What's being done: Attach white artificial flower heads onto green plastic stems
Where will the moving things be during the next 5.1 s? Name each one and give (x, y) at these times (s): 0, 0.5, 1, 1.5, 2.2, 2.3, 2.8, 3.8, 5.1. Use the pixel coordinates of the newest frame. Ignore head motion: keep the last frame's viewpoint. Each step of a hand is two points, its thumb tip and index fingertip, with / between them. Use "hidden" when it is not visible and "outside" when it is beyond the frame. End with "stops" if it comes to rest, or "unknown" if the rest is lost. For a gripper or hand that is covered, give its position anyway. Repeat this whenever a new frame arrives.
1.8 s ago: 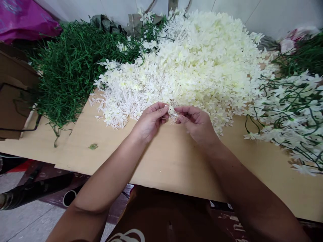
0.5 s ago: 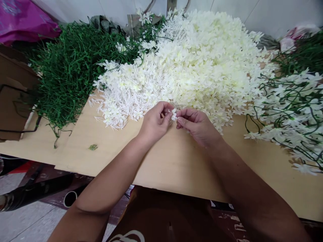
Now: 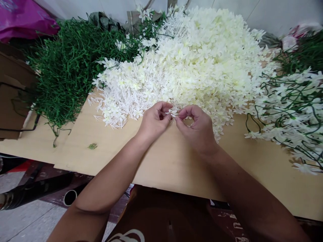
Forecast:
white artificial flower head: (174, 112) (175, 112) (172, 111) (175, 112) (176, 112) (175, 112) (178, 113) (175, 118) (182, 113)
left hand: (170, 116)/(172, 108) (174, 118)/(174, 110) (172, 117)/(171, 107) (171, 119)/(173, 110) (171, 120)/(175, 109) (171, 120)/(175, 108) (173, 121)/(179, 110) (171, 112)/(169, 115) (173, 105)/(164, 111)
right hand: (179, 118)/(182, 117) (180, 117)/(183, 118) (179, 117)/(181, 119) (181, 117)/(182, 119) (179, 117)/(181, 118) (179, 117)/(181, 117) (177, 116)/(183, 111) (172, 119)/(178, 119) (183, 113)/(184, 113)

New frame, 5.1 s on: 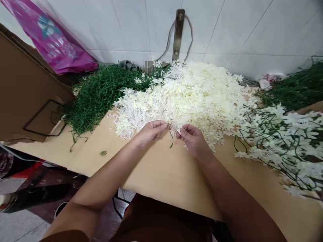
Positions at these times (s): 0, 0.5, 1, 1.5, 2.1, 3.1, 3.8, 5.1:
white artificial flower head: (178, 130) (169, 136) (175, 131) (172, 135) (176, 132) (173, 135) (173, 134) (175, 132)
green plastic stem: (172, 137) (164, 136) (166, 128) (163, 133) (161, 146) (159, 148) stops
left hand: (171, 124)/(165, 128) (172, 132)/(169, 130) (166, 124)/(171, 123) (163, 119)/(161, 129) (173, 129)/(168, 138) (175, 132)/(170, 140) (176, 131)/(171, 139) (177, 128)/(170, 139)
right hand: (178, 130)/(180, 131) (168, 136)/(172, 137) (175, 131)/(178, 132) (172, 135)/(174, 135) (176, 131)/(179, 132) (171, 136)/(176, 135) (172, 135)/(175, 134) (174, 134)/(177, 133)

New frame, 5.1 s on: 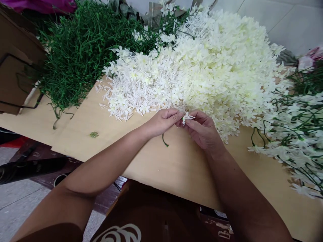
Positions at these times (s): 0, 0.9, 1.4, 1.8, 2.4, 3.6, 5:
white artificial flower head: (187, 118) (185, 122) (184, 123) (195, 116) (188, 140) (191, 151) (192, 153)
green plastic stem: (164, 136) (161, 137) (160, 139) (169, 129) (175, 124) (167, 145) (168, 146)
left hand: (190, 113)/(178, 125) (187, 119)/(179, 127) (184, 119)/(178, 127) (182, 114)/(181, 120) (178, 116)/(174, 122) (176, 129)/(171, 132) (191, 127)/(194, 119)
right hand: (186, 120)/(188, 119) (181, 124)/(187, 122) (178, 124)/(187, 122) (190, 117)/(197, 117) (192, 141)/(191, 142) (222, 121)/(217, 120) (214, 122)/(215, 124)

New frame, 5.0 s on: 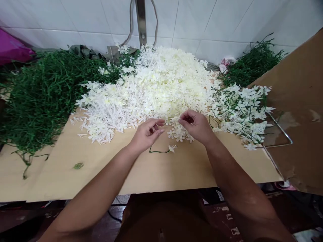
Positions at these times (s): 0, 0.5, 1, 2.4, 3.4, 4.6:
white artificial flower head: (172, 149) (171, 148) (171, 148) (171, 148) (171, 148) (161, 153)
white artificial flower head: (176, 121) (158, 125) (157, 124) (159, 124) (161, 124) (160, 131)
left hand: (164, 129)/(165, 122) (159, 124)/(158, 127) (160, 123)/(155, 127) (158, 126)/(154, 127) (162, 127)/(158, 124) (153, 132)/(154, 133)
right hand: (179, 120)/(181, 121) (162, 124)/(163, 125) (161, 124)/(162, 125) (162, 123)/(163, 123) (160, 122)/(165, 123) (157, 131)/(162, 132)

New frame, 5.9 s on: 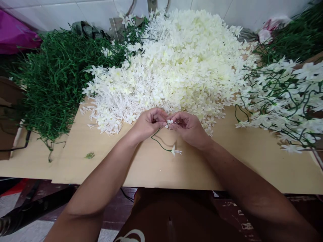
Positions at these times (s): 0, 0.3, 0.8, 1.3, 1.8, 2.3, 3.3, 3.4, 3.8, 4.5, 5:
white artificial flower head: (175, 151) (176, 150) (164, 150) (168, 149) (163, 150) (166, 150) (171, 149) (172, 148) (172, 145) (165, 151) (169, 151)
left hand: (170, 125)/(167, 118) (170, 122)/(167, 124) (170, 118)/(166, 127) (169, 120)/(165, 127) (175, 115)/(166, 126) (173, 117)/(166, 127) (175, 116)/(167, 127) (174, 116)/(167, 126) (173, 115)/(165, 124) (176, 115)/(165, 127) (174, 118)/(165, 128)
right hand: (166, 126)/(173, 124) (168, 122)/(175, 122) (169, 122)/(173, 121) (165, 128)/(173, 125) (171, 120)/(176, 122) (168, 124)/(176, 123) (166, 127)/(174, 124) (167, 126)/(174, 124) (164, 123)/(174, 122) (169, 123)/(175, 123) (168, 125)/(177, 124)

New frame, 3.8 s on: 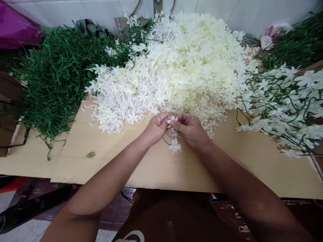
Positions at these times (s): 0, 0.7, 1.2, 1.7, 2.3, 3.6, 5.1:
white artificial flower head: (175, 146) (167, 152) (171, 152) (175, 152) (177, 149) hidden hidden
white artificial flower head: (172, 122) (175, 122) (174, 124) (178, 120) (177, 122) hidden hidden
left hand: (176, 117)/(168, 126) (180, 117)/(168, 128) (177, 119)/(168, 129) (178, 118)/(171, 131) (179, 119)/(169, 131) (179, 122)/(173, 131) (180, 118)/(172, 123)
right hand: (168, 125)/(176, 124) (172, 124)/(178, 124) (171, 126)/(180, 126) (177, 121)/(180, 123) (175, 124)/(179, 123) (271, 91)/(267, 87) (170, 119)/(174, 115)

